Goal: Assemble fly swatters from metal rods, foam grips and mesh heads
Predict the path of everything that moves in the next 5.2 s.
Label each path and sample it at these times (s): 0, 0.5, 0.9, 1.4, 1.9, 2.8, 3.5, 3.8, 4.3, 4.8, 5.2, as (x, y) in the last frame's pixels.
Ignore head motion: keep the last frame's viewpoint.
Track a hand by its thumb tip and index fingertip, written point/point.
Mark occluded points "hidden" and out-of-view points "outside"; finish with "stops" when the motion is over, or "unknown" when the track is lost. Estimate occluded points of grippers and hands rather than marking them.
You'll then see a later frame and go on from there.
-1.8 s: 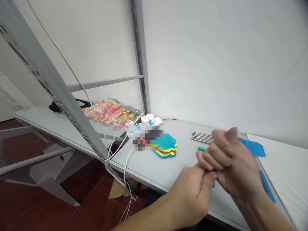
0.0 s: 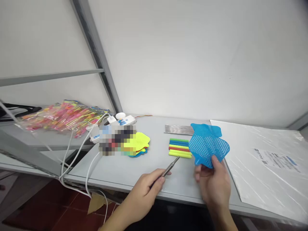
telescopic metal rod: (170, 167) (174, 169) (175, 174) (195, 171) (191, 179) (210, 177) (231, 178) (234, 175) (238, 172) (240, 156) (251, 149)
blue foam grip: (145, 181) (155, 186) hidden hidden hidden outside outside outside outside hidden hidden
blue mesh swatter head: (209, 150) (206, 150) (206, 153) (237, 158) (222, 157) (234, 144) (275, 131) (290, 115) (288, 115) outside outside
left hand: (165, 178)/(170, 175) (170, 180)/(178, 175) (169, 181)/(175, 184) (188, 174)/(190, 187) (186, 186)/(186, 199) (206, 188)/(207, 204) (218, 204)/(212, 220) (213, 206)/(211, 225) (215, 207)/(213, 229) (206, 199)/(201, 219) (203, 197)/(195, 214)
right hand: (213, 155)/(208, 159) (201, 160)/(200, 172) (199, 164)/(200, 173) (219, 164)/(210, 185) (203, 161)/(213, 181) (223, 149)/(223, 162) (238, 155)/(233, 175) (248, 160)/(237, 177) (227, 186)/(219, 194) (252, 145)/(237, 154) (296, 110)/(269, 125)

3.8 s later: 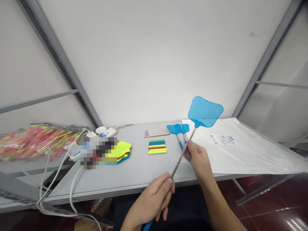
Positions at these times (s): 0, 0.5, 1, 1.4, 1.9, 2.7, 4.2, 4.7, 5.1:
telescopic metal rod: (183, 154) (186, 151) (183, 140) (189, 135) (191, 138) (203, 120) (184, 155) (201, 160) (178, 155)
blue foam grip: (149, 224) (152, 228) hidden hidden hidden (144, 177) (116, 166) (146, 168) (121, 165)
blue mesh swatter head: (205, 112) (206, 112) (210, 87) (225, 77) (228, 85) (283, 39) (248, 142) (248, 150) (231, 144)
left hand: (172, 178)/(174, 191) (174, 178)/(176, 194) (167, 174)/(167, 189) (166, 175)/(164, 189) (167, 176)/(166, 190) (145, 179)/(146, 189) (114, 162)/(118, 161) (148, 167)/(149, 166) (119, 162)/(122, 162)
right hand: (187, 142)/(185, 155) (177, 161)/(176, 169) (184, 132)/(182, 140) (201, 109)/(198, 119) (175, 152)/(173, 160) (208, 106)/(205, 114) (192, 150)/(190, 153) (177, 161)/(175, 163) (211, 142)/(208, 147)

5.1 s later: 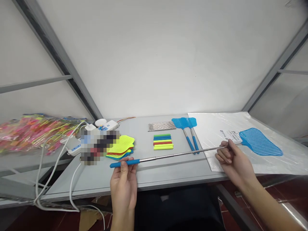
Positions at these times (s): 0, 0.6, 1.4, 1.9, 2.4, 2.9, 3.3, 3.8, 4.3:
telescopic metal rod: (189, 153) (187, 161) (169, 162) (203, 148) (203, 128) (201, 134) hidden hidden hidden
blue foam grip: (125, 163) (148, 166) (142, 168) (181, 171) (200, 142) (200, 146) (196, 145) stops
blue mesh swatter head: (260, 142) (237, 155) (207, 153) (224, 123) (205, 116) (202, 123) stops
telescopic metal rod: hidden hidden hidden hidden hidden hidden hidden (158, 124) (155, 111)
yellow foam grip: (163, 148) (163, 148) (163, 148) (163, 148) (163, 148) (164, 147) (164, 148) (163, 154) (162, 155)
left hand: (122, 160)/(125, 159) (148, 165)/(148, 163) (145, 166)/(144, 165) (188, 173)/(188, 174) (158, 155)/(160, 153) (157, 151)/(159, 148) (158, 153)/(160, 149) (156, 157)/(158, 155) (156, 156)/(157, 157)
right hand: (228, 139)/(224, 145) (194, 156)/(183, 154) (210, 154)/(213, 162) (191, 154)/(189, 164) (198, 133)/(200, 135) (199, 139)/(202, 136) (180, 124)/(184, 129) (154, 125)/(154, 123) (157, 112)/(157, 113)

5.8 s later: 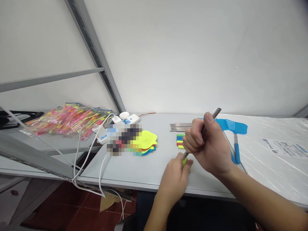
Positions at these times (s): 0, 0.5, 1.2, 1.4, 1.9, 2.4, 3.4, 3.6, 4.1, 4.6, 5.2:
telescopic metal rod: (203, 133) (209, 134) (183, 146) (183, 154) (174, 150) (156, 152) (152, 146) (181, 155) (189, 159) (190, 161) (191, 166)
yellow foam grip: (184, 163) (185, 164) (178, 172) (179, 172) (162, 173) (149, 173) (147, 167) (170, 177) (180, 177) (182, 176) (186, 181)
yellow mesh swatter head: (144, 139) (144, 139) (144, 139) (144, 139) (144, 139) (144, 139) (188, 118) (227, 118) (221, 127) (213, 127) (208, 130)
left hand: (190, 160)/(189, 167) (190, 162)/(188, 168) (186, 168)/(187, 176) (178, 169)/(186, 176) (161, 160)/(163, 174) (158, 168)/(160, 173) (152, 163)/(160, 167) (179, 172)/(182, 179) (189, 173)/(188, 176) (186, 174)/(193, 180) (187, 175)/(200, 187)
right hand: (205, 112)/(205, 144) (212, 116)/(209, 144) (184, 130)/(176, 130) (191, 115)/(197, 144) (188, 124)/(183, 156) (156, 134)/(149, 142) (194, 130)/(195, 125) (226, 129)/(226, 126) (217, 135)/(211, 139) (210, 135)/(207, 144) (204, 140)/(207, 153)

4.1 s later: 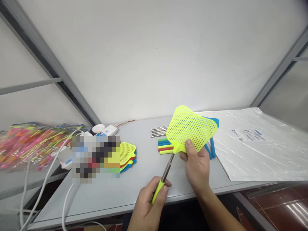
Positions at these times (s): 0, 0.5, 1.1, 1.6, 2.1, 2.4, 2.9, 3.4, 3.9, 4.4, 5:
telescopic metal rod: (168, 167) (167, 171) (167, 177) (167, 180) (168, 182) (177, 178) (203, 160) (219, 162) (203, 153) (219, 153) (216, 141)
yellow foam grip: (157, 192) (160, 191) (162, 196) (162, 201) (169, 217) (174, 230) (192, 205) hidden hidden hidden hidden
yellow mesh swatter head: (191, 130) (184, 130) (181, 134) (179, 133) (170, 144) (181, 139) (218, 124) (254, 124) (230, 109) (282, 110) (282, 91)
left hand: (167, 185)/(169, 187) (164, 187)/(174, 189) (163, 189)/(179, 198) (169, 190)/(173, 199) (169, 184)/(178, 183) (179, 178)/(184, 196) (199, 173)/(205, 189) (210, 179)/(203, 206) (192, 179)/(194, 202) (185, 183)/(179, 200) (176, 178)/(170, 191)
right hand: (187, 139)/(184, 143) (181, 140)/(181, 149) (177, 146)/(182, 159) (176, 148)/(182, 162) (168, 166)/(167, 172) (175, 160)/(171, 161) (205, 139)/(201, 140) (235, 130)/(233, 135) (189, 161)/(192, 171) (233, 131)/(226, 146) (194, 154)/(190, 162)

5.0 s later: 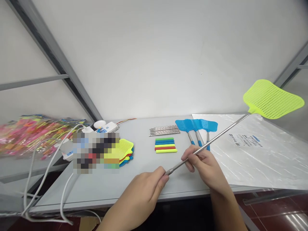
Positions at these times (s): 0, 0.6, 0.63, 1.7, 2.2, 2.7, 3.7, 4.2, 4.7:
telescopic metal rod: (208, 144) (222, 153) (221, 153) (231, 151) (227, 147) (230, 146) (200, 158) (182, 165) (196, 144)
yellow foam grip: hidden hidden hidden (151, 189) (144, 169) (151, 171) (144, 168) (160, 175) (182, 165)
yellow mesh swatter head: (273, 100) outside outside hidden hidden (294, 111) (271, 145) (216, 150) (220, 112)
left hand: (167, 176)/(161, 188) (133, 185)/(132, 194) (131, 184)/(130, 194) (153, 191)/(148, 203) (149, 165)/(149, 173) (155, 169)/(158, 173) (148, 165)/(148, 172) (164, 170)/(166, 178) (164, 167)/(164, 160)
right hand: (185, 155)/(182, 162) (256, 136)/(245, 143) (254, 136)/(243, 143) (226, 148)/(216, 153) (213, 146)/(206, 154) (226, 142)/(216, 148) (249, 141)/(238, 148) (195, 153)/(184, 155) (188, 152)/(183, 155)

